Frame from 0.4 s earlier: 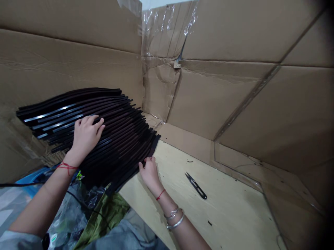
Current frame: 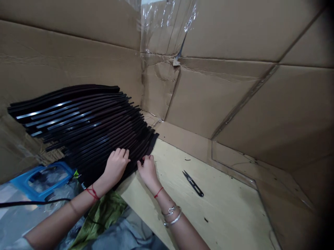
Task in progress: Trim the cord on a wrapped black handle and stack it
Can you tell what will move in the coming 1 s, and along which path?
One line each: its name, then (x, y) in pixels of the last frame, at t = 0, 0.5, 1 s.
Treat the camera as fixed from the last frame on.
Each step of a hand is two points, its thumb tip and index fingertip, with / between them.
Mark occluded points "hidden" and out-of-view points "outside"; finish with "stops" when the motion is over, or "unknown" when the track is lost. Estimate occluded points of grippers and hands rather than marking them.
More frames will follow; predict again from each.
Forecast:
wrapped black handle: (127, 162) (111, 143) (89, 115)
left hand: (130, 160)/(129, 156) (116, 142)/(114, 142) (100, 121)/(97, 123)

